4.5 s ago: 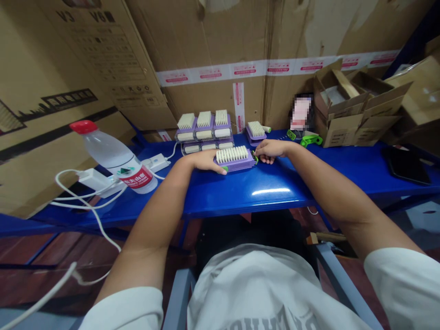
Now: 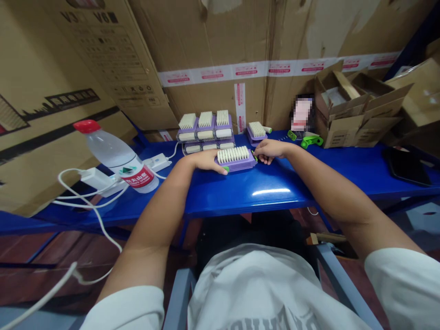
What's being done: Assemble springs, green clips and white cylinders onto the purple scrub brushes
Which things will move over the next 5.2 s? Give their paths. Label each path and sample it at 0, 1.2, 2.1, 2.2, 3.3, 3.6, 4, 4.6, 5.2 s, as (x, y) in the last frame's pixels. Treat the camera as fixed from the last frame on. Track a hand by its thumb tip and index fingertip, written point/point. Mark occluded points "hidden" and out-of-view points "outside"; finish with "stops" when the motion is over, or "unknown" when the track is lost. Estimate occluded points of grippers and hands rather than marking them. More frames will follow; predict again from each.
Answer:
right hand: (253, 156)/(256, 159) (251, 156)/(255, 159) (248, 154)/(256, 162) (249, 154)/(256, 162) (249, 152)/(255, 162) (247, 151)/(255, 161) stops

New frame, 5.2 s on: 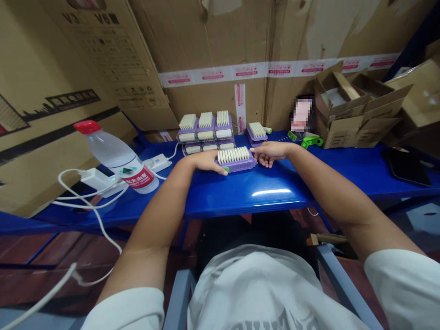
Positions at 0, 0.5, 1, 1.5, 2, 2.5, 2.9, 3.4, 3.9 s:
purple scrub brush: (236, 159) (236, 160) (236, 160) (235, 159) (235, 159) (236, 149) (236, 151) (234, 156) (236, 158)
left hand: (227, 176)/(236, 156) (227, 176)/(235, 157) (227, 176)/(236, 157) (227, 176)/(235, 157) (228, 175)/(234, 158) (227, 167)/(227, 145) (226, 168)/(228, 146) (226, 171)/(228, 155) (227, 173)/(229, 157)
right hand: (246, 150)/(254, 161) (249, 147)/(252, 158) (248, 147)/(251, 159) (248, 144)/(251, 158) (246, 139)/(254, 151) (251, 130)/(253, 149) (249, 133)/(250, 152) (252, 136)/(252, 154) (271, 130)/(274, 132)

